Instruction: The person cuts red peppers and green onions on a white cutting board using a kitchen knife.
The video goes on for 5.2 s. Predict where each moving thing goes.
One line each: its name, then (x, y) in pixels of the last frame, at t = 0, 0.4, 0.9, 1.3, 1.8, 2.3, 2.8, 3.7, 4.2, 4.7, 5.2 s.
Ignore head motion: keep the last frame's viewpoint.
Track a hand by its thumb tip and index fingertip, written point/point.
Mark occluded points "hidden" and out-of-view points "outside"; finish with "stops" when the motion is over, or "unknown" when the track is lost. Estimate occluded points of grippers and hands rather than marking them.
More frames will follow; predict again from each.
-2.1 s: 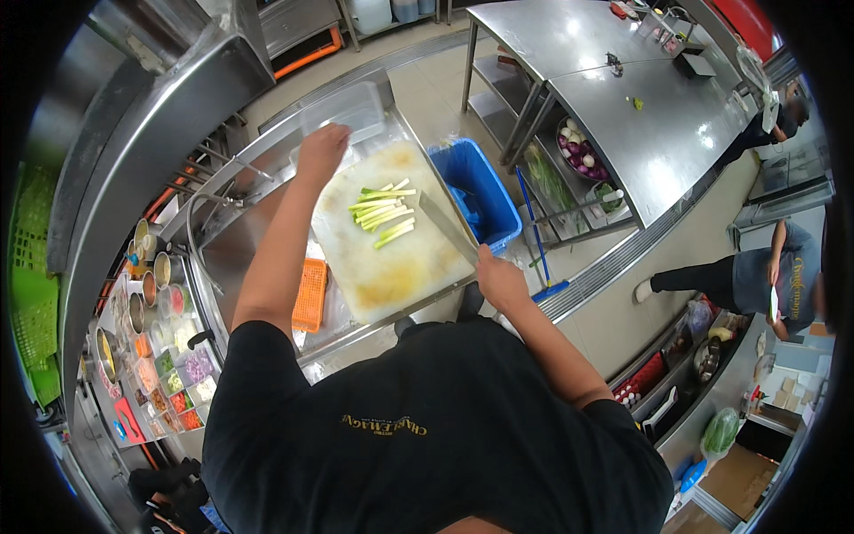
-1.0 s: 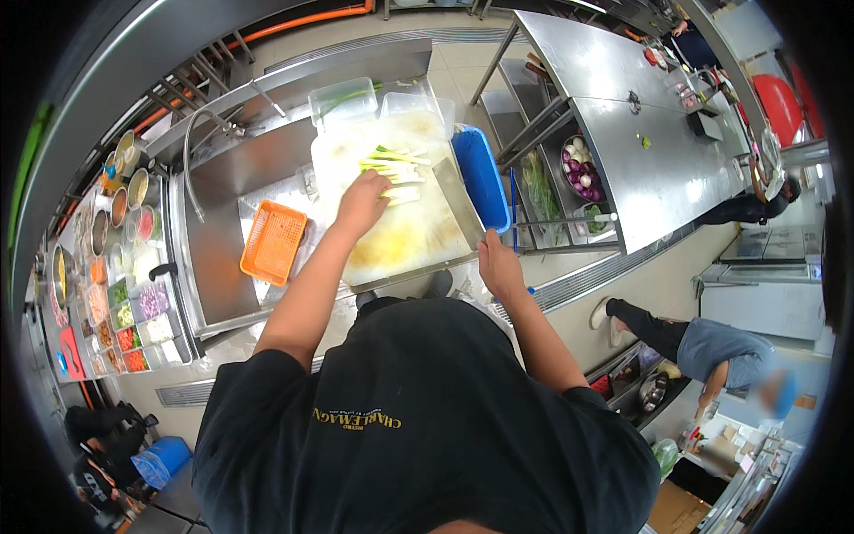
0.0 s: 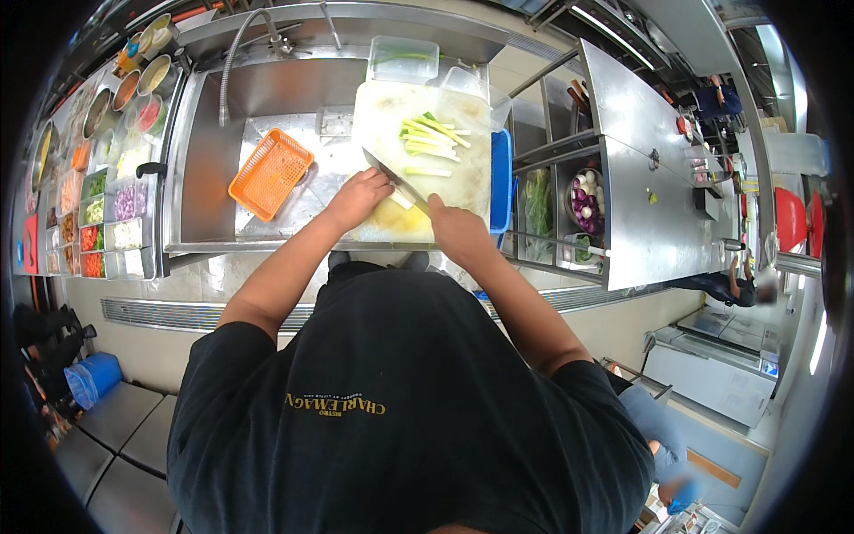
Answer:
steel cleaver knife: (396, 182) (377, 164) (373, 163) (374, 163) (368, 158) (374, 168) (364, 160) (363, 162) (365, 200) (435, 172) (421, 222)
left hand: (379, 197)/(390, 189) (378, 199)/(390, 190) (376, 201)/(386, 192) (376, 199)/(387, 189) (372, 199)/(383, 190) (377, 201)/(385, 193) (376, 203)/(381, 196) (377, 206)/(379, 201) (366, 193)/(368, 187) (374, 176)/(378, 187) (400, 205)/(383, 177)
right hand: (431, 215)/(436, 210) (420, 205)/(421, 199) (416, 207)/(416, 199) (405, 201)/(412, 197) (402, 200)/(407, 194) (415, 207)/(417, 199) (398, 198)/(405, 195) (391, 201)/(400, 196) (427, 232)/(420, 222) (444, 225)/(449, 219) (432, 257)/(428, 251)

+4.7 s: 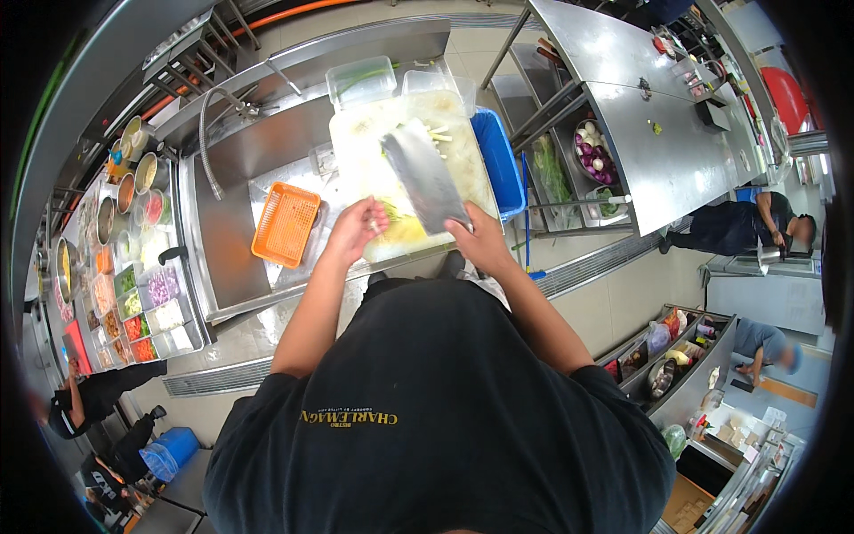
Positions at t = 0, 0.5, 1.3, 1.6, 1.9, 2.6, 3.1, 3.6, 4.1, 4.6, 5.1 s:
steel cleaver knife: (424, 176) (431, 227) (480, 95) (488, 106) (489, 112) (455, 208) (427, 209) (394, 186) (392, 183) (385, 179) (389, 187)
green onion piece: (394, 212) (393, 207) (436, 100) stops
green onion piece: (419, 179) (419, 179) (419, 179) (419, 179) (419, 179) (397, 198) (418, 213) (418, 214) (415, 214) stops
left hand: (372, 198)/(380, 207) (407, 216)/(383, 196) (418, 71)/(420, 66) (398, 91)/(400, 83) (414, 74)/(413, 71) (385, 207)/(389, 197) (402, 213)/(409, 204) (399, 214)/(409, 204) (398, 217)/(408, 207) (395, 217)/(404, 209) (392, 216)/(401, 207)
right hand: (449, 223)/(453, 216) (450, 257)/(446, 252) (515, 135)/(516, 127) (515, 140)/(520, 136) (506, 154)/(504, 147) (479, 249)/(486, 245) (463, 241)/(471, 237) (432, 218)/(437, 213) (433, 218)/(434, 211) (419, 214)/(427, 208) (434, 217)/(434, 209)

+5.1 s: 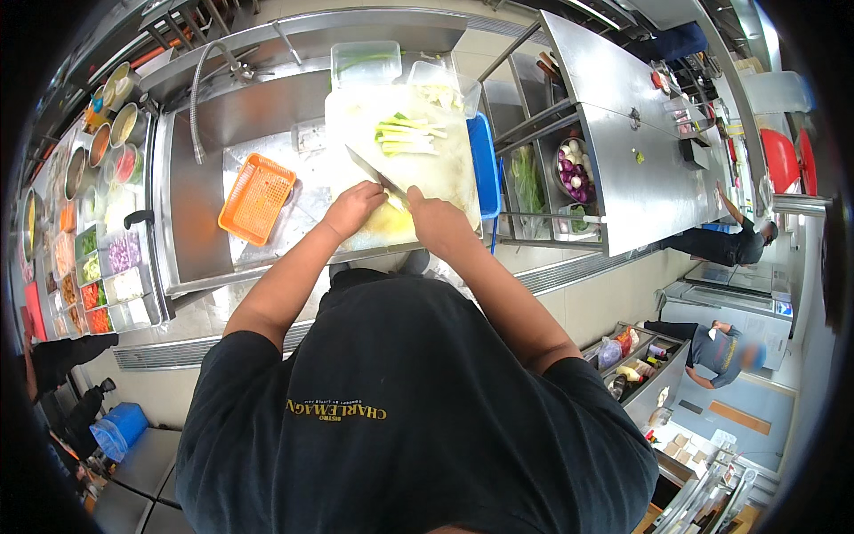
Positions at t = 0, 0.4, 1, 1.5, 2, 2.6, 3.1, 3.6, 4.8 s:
steel cleaver knife: (378, 175) (366, 164) (365, 169) (363, 169) (457, 127) (383, 196) (385, 189) (373, 179) (364, 164)
green onion piece: (395, 202) (391, 205) (388, 204) (380, 210) (396, 201) (404, 196) (404, 189) stops
green onion piece: (410, 150) (410, 150) (410, 150) (410, 150) (416, 148) (371, 204) (386, 209) (389, 208) (380, 205)
left hand: (374, 205)/(383, 197) (373, 206)/(381, 199) (375, 208)/(379, 202) (373, 211)/(376, 206) (405, 156)/(409, 151) (353, 205)/(352, 201) (365, 206)/(372, 200) (367, 206)/(376, 196) (360, 210)/(367, 199)
right hand: (418, 212)/(419, 204) (402, 203)/(407, 199) (395, 205)/(403, 201) (391, 207)/(398, 202) (477, 175)/(486, 174) (413, 224)/(420, 218) (422, 221)/(429, 215) (413, 212)/(413, 204) (396, 200)/(405, 195)

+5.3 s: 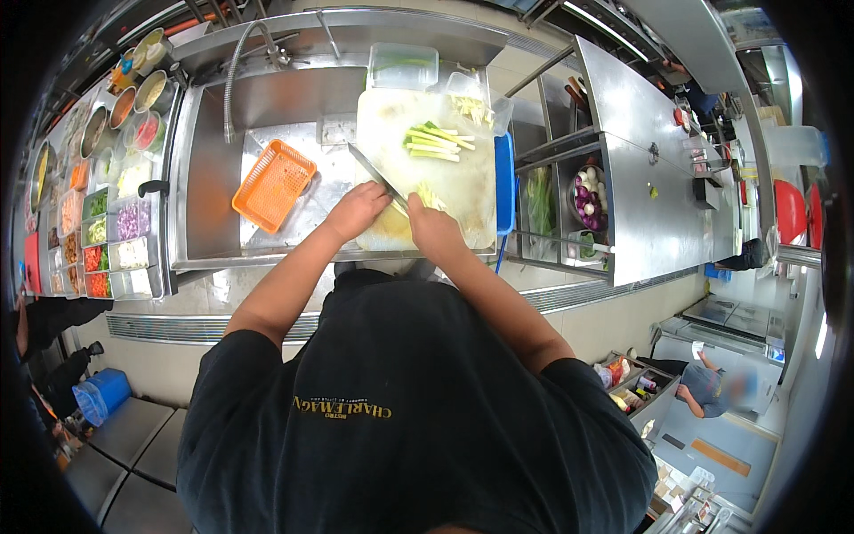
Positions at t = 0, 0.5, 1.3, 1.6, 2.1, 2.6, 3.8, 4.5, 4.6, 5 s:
steel cleaver knife: (378, 175) (377, 171) (371, 168) (383, 171) (424, 185) (432, 216) (547, 130) (491, 216) (483, 220) (473, 212)
green onion piece: (430, 198) (430, 198) (430, 198) (430, 198) (430, 198) (430, 200) (477, 113) hidden hidden hidden
green onion piece: (399, 208) (398, 208) (390, 211) (388, 205) (412, 212) (414, 198) (471, 112) hidden hidden hidden
green onion piece: (435, 156) (435, 156) (435, 156) (435, 156) (435, 156) (435, 156) (435, 156) (437, 150) (440, 149) (418, 194)
left hand: (381, 209)/(387, 202) (379, 209)/(386, 202) (378, 213)/(382, 208) (375, 202)/(378, 195) (346, 180)/(348, 172) (407, 164)/(403, 156) (457, 80)/(457, 77) (418, 157)/(422, 152) (420, 155)/(425, 150) (403, 190)/(408, 188)
right hand: (415, 216)/(418, 210) (410, 210)/(415, 205) (400, 211)/(404, 204) (408, 204)/(417, 200) (471, 225)/(472, 220) (478, 243)/(479, 239) (547, 174)/(543, 181) (498, 258)/(497, 265) (493, 262)/(496, 269) (486, 252)/(493, 253)

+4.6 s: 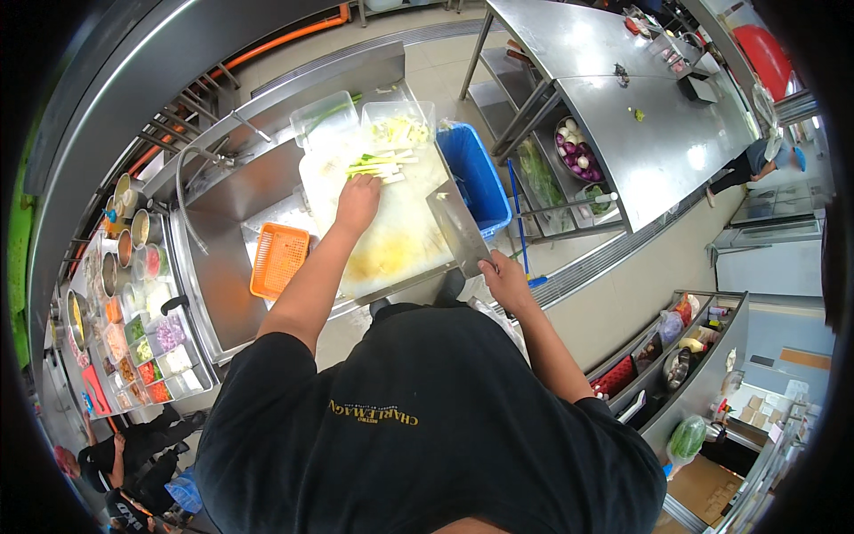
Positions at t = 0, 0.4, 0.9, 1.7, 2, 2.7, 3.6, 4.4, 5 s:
steel cleaver knife: (458, 227) (443, 223) (390, 230) (365, 220) (358, 219) (352, 209) (338, 220) (440, 231) (436, 121)
green onion piece: (388, 179) (387, 228) (395, 240) (393, 240) (391, 241) (384, 235) (382, 241) (387, 242) (403, 115)
left hand: (377, 191)/(379, 185) (374, 230)/(378, 225) (377, 245)/(384, 233) (375, 246)/(381, 235) (373, 247)/(379, 236) (364, 252)/(370, 242) (366, 253)/(370, 244) (394, 239)/(367, 217) (407, 110)/(403, 99)
right hand: (483, 263)/(490, 269) (471, 256)/(479, 254) (427, 251)/(436, 245) (406, 239)/(407, 233) (403, 242)/(403, 235) (389, 231)/(396, 222) (379, 243)/(385, 236) (458, 263)/(456, 256) (459, 156)/(469, 151)

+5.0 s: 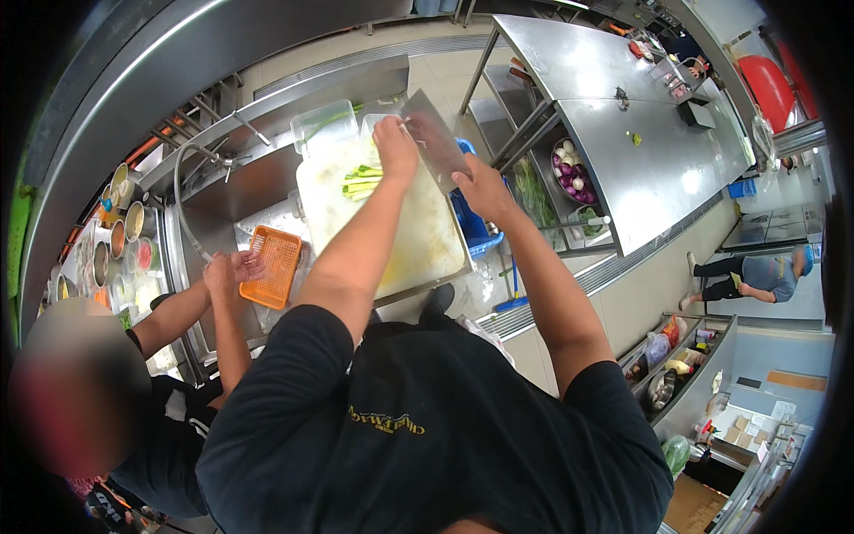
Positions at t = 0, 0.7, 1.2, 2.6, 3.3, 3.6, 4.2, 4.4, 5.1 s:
steel cleaver knife: (435, 138) (450, 237) (389, 243) (356, 239) (347, 229) (347, 229) (354, 236) (364, 271) (449, 253)
green onion piece: (403, 128) (394, 144) hidden hidden hidden hidden hidden hidden hidden
green onion piece: (372, 203) (375, 214) (389, 257) (386, 261) (382, 258) (380, 262) (381, 255) stops
left hand: (407, 124)/(404, 113) (369, 217)/(373, 212) (376, 256)/(380, 252) (374, 267)/(379, 259) (370, 265)/(375, 257) (368, 267)/(372, 260) (316, 255)/(316, 250) (301, 255)/(300, 252) (369, 254)/(357, 234)
right hand: (456, 173)/(466, 169) (468, 271)/(474, 266) (428, 268)/(435, 263) (395, 264)/(401, 258) (385, 257)/(392, 250) (381, 257)/(388, 250) (410, 258)/(410, 254) (419, 269)/(414, 267) (469, 287)/(473, 295)

